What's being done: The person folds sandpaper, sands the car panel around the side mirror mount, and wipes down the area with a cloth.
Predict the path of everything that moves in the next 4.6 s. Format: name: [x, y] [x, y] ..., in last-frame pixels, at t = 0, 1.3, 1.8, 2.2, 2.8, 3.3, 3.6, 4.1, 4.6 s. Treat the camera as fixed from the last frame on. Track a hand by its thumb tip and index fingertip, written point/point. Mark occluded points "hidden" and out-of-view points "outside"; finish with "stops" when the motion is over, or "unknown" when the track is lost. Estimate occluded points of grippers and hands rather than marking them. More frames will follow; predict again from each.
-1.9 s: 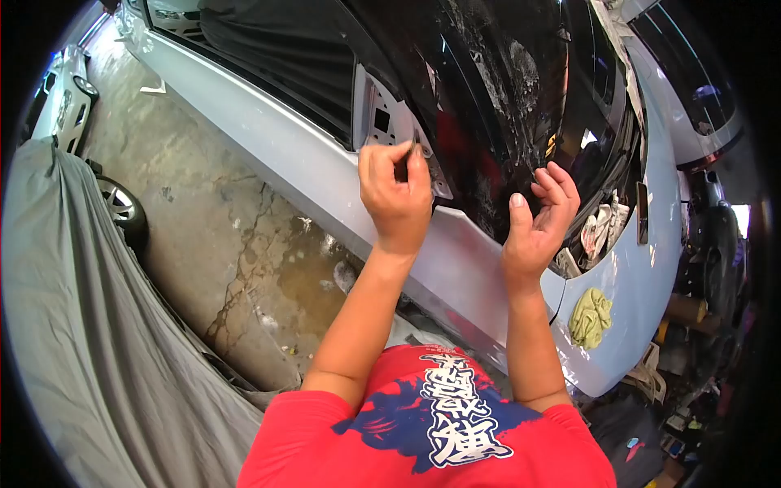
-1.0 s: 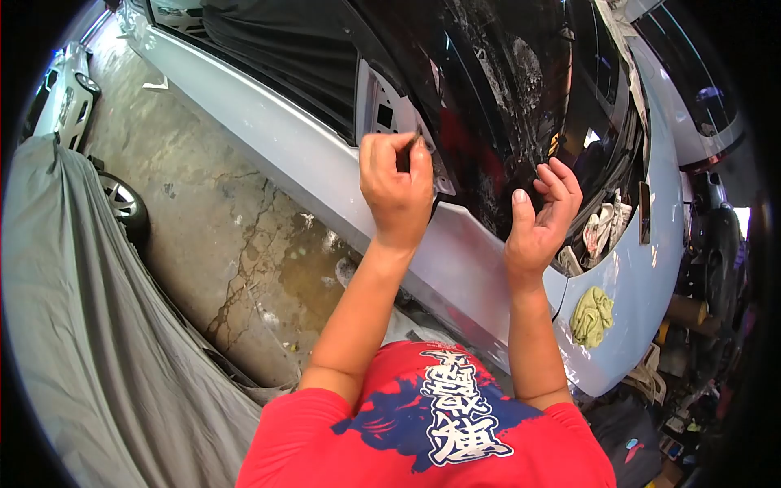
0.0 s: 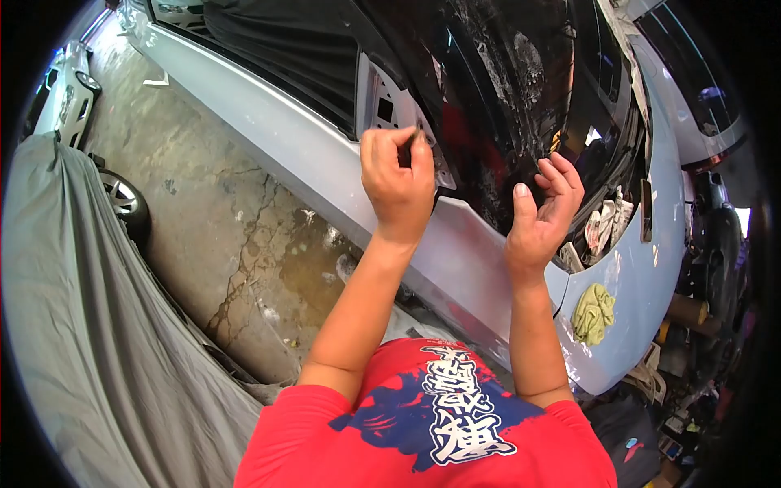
left hand: [419, 131]/[412, 130] [416, 127]/[410, 123] [419, 124]/[412, 123] [418, 133]/[412, 130] [417, 138]/[410, 137] [375, 165]/[367, 137] [382, 176]/[414, 109] [373, 192]/[405, 129] [367, 203]/[400, 148]

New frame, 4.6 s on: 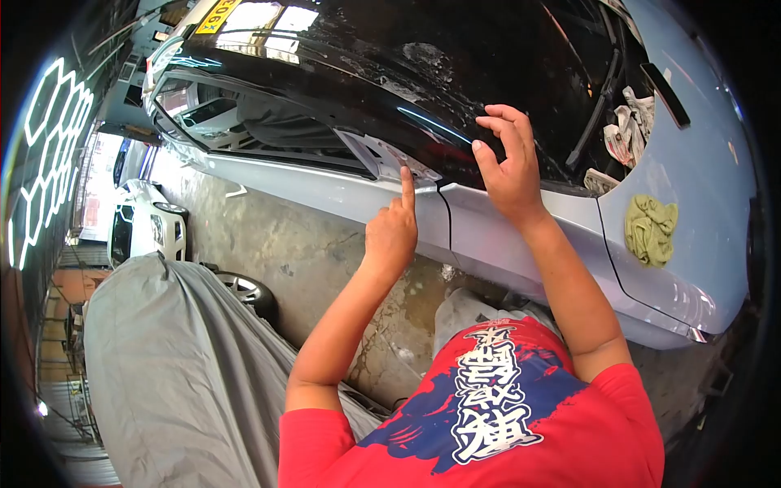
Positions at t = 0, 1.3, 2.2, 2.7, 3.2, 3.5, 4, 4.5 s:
small dark folded sandpaper: hidden [387, 260] [429, 227] [386, 203] [390, 163] [386, 153] [391, 154] [395, 158]
left hand: [401, 218]/[398, 170] [372, 273]/[373, 261] [414, 227]/[416, 223] [377, 196]/[380, 193] [335, 159]/[343, 161] [344, 154]/[351, 159] stops
right hand: [480, 145]/[482, 122] [385, 271]/[397, 251] [420, 231]/[422, 228] [379, 205]/[383, 194] [392, 171]/[394, 161] stops

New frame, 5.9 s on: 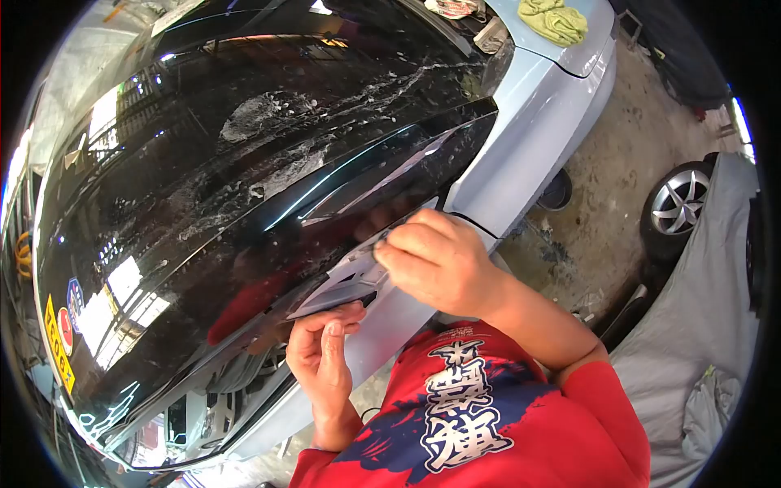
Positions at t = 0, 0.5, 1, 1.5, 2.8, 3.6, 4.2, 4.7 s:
right hand: [394, 267]/[381, 253] [400, 268]/[395, 250] [389, 273]/[383, 254] [396, 270]/[391, 252] [386, 275]/[382, 261] [367, 332]/[372, 313] [388, 316]/[393, 302] [409, 302]/[411, 290]

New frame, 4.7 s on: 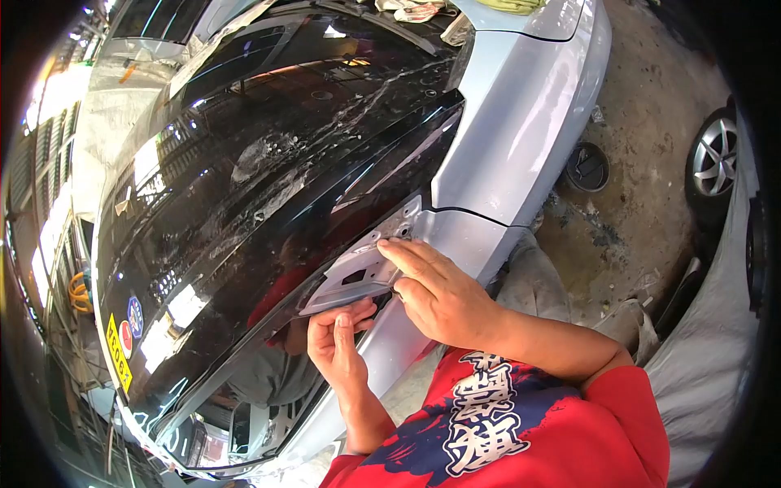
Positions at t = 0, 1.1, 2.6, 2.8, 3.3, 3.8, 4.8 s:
small dark folded sandpaper: hidden hidden [671, 183] [663, 189] [674, 205] [684, 217] [684, 214]
light green cloth: [512, 5] [512, 5] [374, 234] [402, 219] [404, 218] [521, 191] [517, 28]
left hand: [338, 312]/[344, 309] [391, 321]/[389, 306] [374, 225]/[360, 232] [412, 221]/[404, 220] [425, 201]/[388, 210] [540, 202]/[537, 169] [472, 228]/[408, 259]
right hand: [404, 296]/[407, 284] [517, 290]/[518, 279] [670, 185]/[668, 179] [663, 194]/[660, 188] [674, 209]/[671, 202] [682, 221]/[680, 213] [683, 217]/[681, 210]

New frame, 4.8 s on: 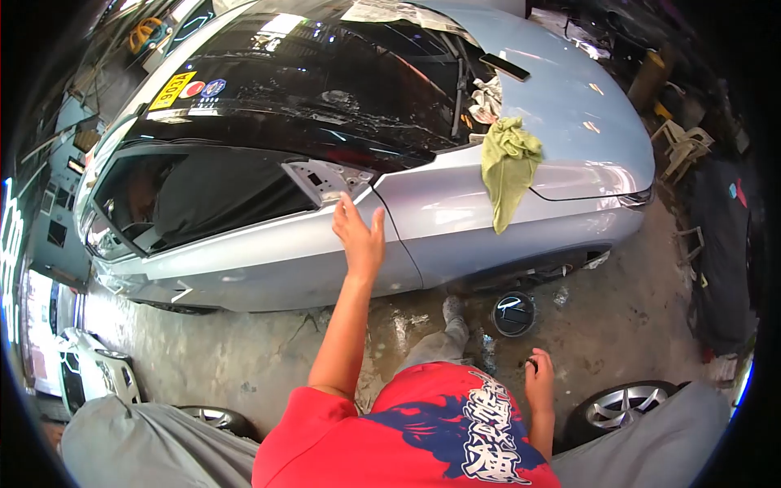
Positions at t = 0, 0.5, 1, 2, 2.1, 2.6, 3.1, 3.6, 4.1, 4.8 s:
small dark folded sandpaper: [532, 365] [527, 369] [512, 360] [377, 281] [366, 278] [366, 290] [345, 221] [343, 191] [352, 195] [339, 188]
left hand: [381, 212]/[343, 193] [342, 205]/[325, 166] [328, 214]/[337, 176] [299, 176]/[319, 163] [300, 177]/[321, 165] [317, 185]/[340, 176] [294, 199]/[300, 192] [323, 185]/[335, 179] [327, 186]/[337, 174] [328, 188]/[333, 180]
right hand: [529, 365]/[531, 360] [525, 369]/[527, 365] [509, 359]/[511, 354] [370, 277]/[377, 272] [358, 275]/[366, 270] [360, 287]/[369, 281] [338, 226]/[344, 211] [330, 200]/[347, 186] [352, 199]/[361, 200] [340, 186]/[351, 186]

